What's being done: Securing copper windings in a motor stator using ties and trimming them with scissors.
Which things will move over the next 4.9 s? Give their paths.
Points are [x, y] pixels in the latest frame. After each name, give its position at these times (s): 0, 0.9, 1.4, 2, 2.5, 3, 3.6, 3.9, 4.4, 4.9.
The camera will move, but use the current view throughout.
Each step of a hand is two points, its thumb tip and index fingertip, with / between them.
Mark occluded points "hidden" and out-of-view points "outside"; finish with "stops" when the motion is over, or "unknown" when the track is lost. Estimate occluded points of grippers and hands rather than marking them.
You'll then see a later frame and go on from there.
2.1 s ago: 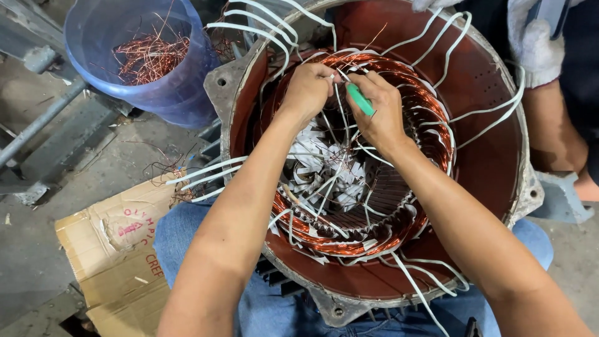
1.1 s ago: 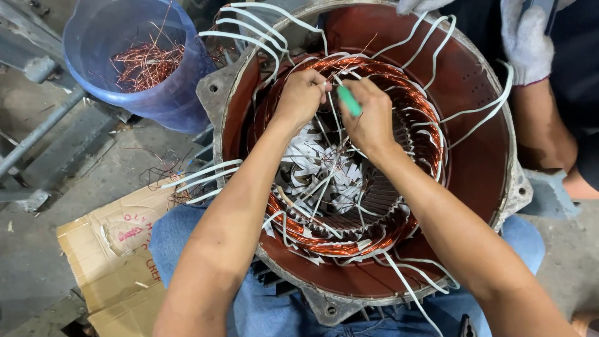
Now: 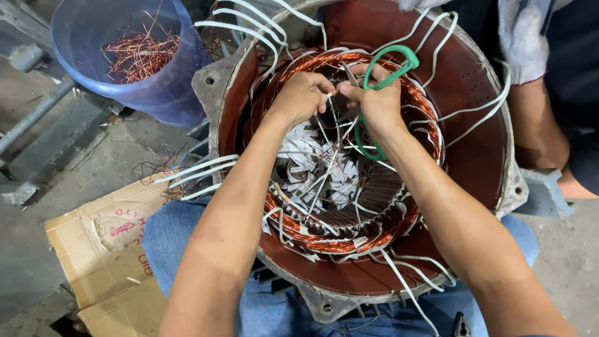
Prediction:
green-handled scissors: [369, 94] [362, 89] [353, 90] [343, 91] [338, 101] [357, 87] [346, 98] [341, 105] [352, 104] [341, 116]
copper lead wire with white sleeve: [332, 93] [331, 78] [329, 79] stops
left hand: [319, 98]/[333, 95] [319, 84]/[329, 84] [324, 86]/[328, 85] stops
right hand: [344, 86]/[352, 70] [349, 85]/[352, 84] [340, 88]/[343, 89] [335, 93]/[341, 97] [334, 98]/[339, 99] [341, 88]/[342, 87] [334, 91]/[336, 92] [332, 95]/[334, 95] [338, 91]/[339, 90] [332, 95]/[332, 94]

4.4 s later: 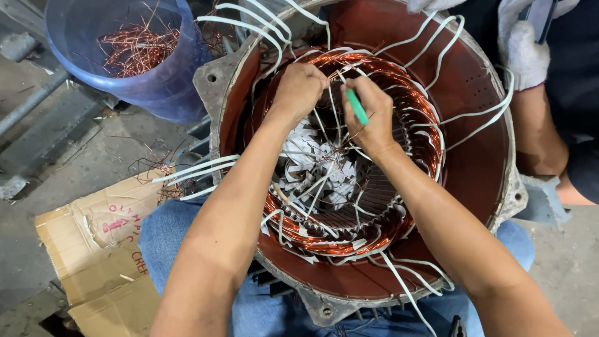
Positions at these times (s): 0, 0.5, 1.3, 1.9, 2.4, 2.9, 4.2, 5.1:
green-handled scissors: [354, 102] [343, 113] [356, 96] [355, 86] [357, 81] [407, 92] [422, 96] [342, 137]
copper lead wire with white sleeve: [330, 79] [330, 80] [337, 80] [339, 86] [341, 89] [348, 85] hidden hidden
left hand: [325, 85]/[329, 84] [325, 84]/[330, 86] [330, 89]/[333, 87] [331, 92]/[335, 96] [331, 93]/[335, 100] [333, 97]/[337, 98] [295, 157]/[301, 144] [293, 169]/[306, 166]
right hand: [341, 88]/[341, 87] [334, 92]/[334, 91] [345, 90]/[349, 93] [342, 100]/[346, 96] [350, 99]/[350, 94] [388, 75]/[402, 45] [370, 99]/[366, 82] [314, 147]/[313, 147]

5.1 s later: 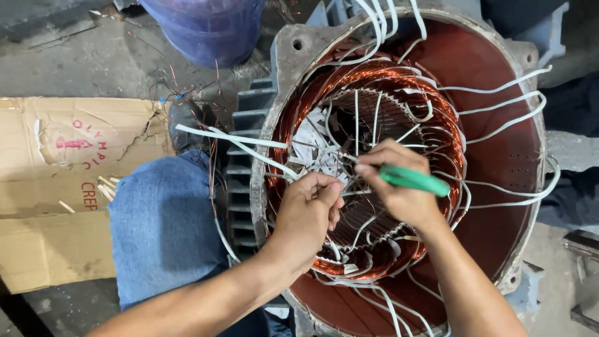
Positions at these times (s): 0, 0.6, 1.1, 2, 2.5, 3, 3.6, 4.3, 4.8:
green-handled scissors: [393, 174] [382, 159] [358, 154] [385, 176] [378, 178] [405, 201] [381, 186] [385, 170] [376, 138]
left hand: [332, 184]/[346, 186] [332, 175]/[347, 174] [327, 171]/[341, 171] [338, 186]/[347, 192] [343, 191]/[348, 195] [348, 194]/[351, 196] [346, 195]/[351, 196] [347, 199]/[352, 202] [350, 201]/[355, 204]
right hand: [359, 170]/[358, 169] [378, 137]/[390, 122] [361, 166]/[357, 145] [353, 160]/[352, 159] [359, 174]/[357, 178] [370, 187]/[369, 189] [354, 177]/[352, 178] [370, 182]/[356, 176] [368, 158]/[377, 156]

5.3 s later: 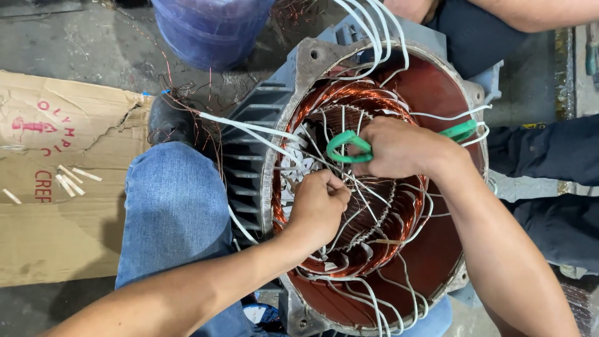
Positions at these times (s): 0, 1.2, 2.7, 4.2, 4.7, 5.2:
green-handled scissors: [370, 148] [377, 172] [382, 150] [345, 153] [343, 156] [349, 161]
left hand: [345, 197]/[348, 199] [344, 191]/[344, 194] [315, 147]/[328, 149] [329, 122]/[337, 129] [331, 125]/[333, 133] [344, 135]/[347, 139]
right hand: [356, 169]/[371, 163] [363, 169]/[357, 168] [368, 133]/[372, 110] [338, 130]/[331, 133] [336, 133]/[329, 136] [342, 135]/[335, 138]

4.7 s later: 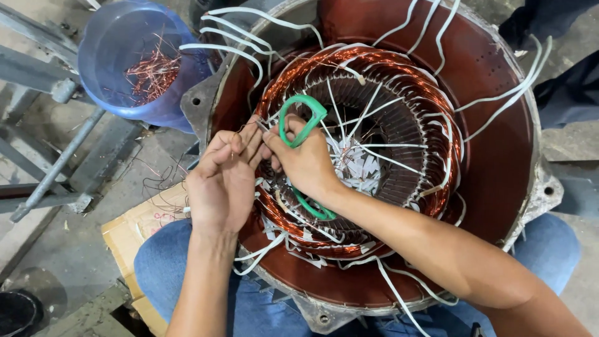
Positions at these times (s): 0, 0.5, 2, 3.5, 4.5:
green-handled scissors: [298, 145] [302, 146] [280, 93] [287, 93] [287, 145]
left hand: [230, 147]/[234, 151] [236, 150]/[237, 153] [192, 104]/[198, 103] [197, 99]/[201, 103] [179, 98]/[190, 105]
right hand: [270, 134]/[270, 139] [274, 133]/[272, 139] [268, 94]/[272, 85] [280, 83]/[284, 77] [266, 150]/[269, 143]

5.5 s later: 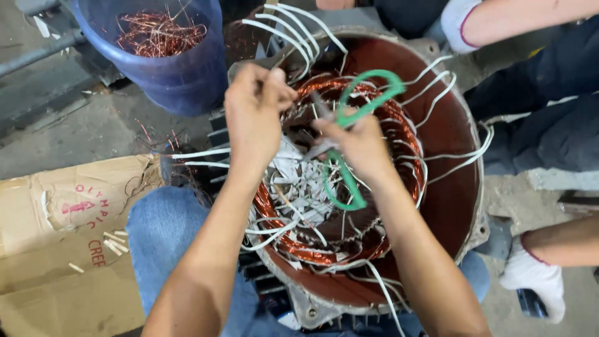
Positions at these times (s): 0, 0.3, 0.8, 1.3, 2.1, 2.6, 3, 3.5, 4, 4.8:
green-handled scissors: [342, 133] [365, 125] [346, 141] [359, 158] [356, 158] [331, 156] [323, 159] [322, 160] [325, 159] [333, 156]
left hand: [277, 72]/[284, 85] [322, 123]/[309, 113] [312, 157]/[314, 155] [313, 158]/[314, 165] [295, 168]/[291, 143] [289, 162]/[275, 140] [281, 158]/[279, 136] [289, 157]/[278, 136] [293, 155]/[281, 133] [291, 151]/[284, 130]
right hand: [319, 128]/[321, 127] [346, 109]/[339, 107] [320, 147]/[318, 141] [332, 164]/[334, 155] [327, 150]/[323, 156] [304, 163]/[301, 155] [294, 159]/[291, 158] [294, 156]/[291, 156] [293, 158]/[291, 158] [301, 156]/[298, 157]

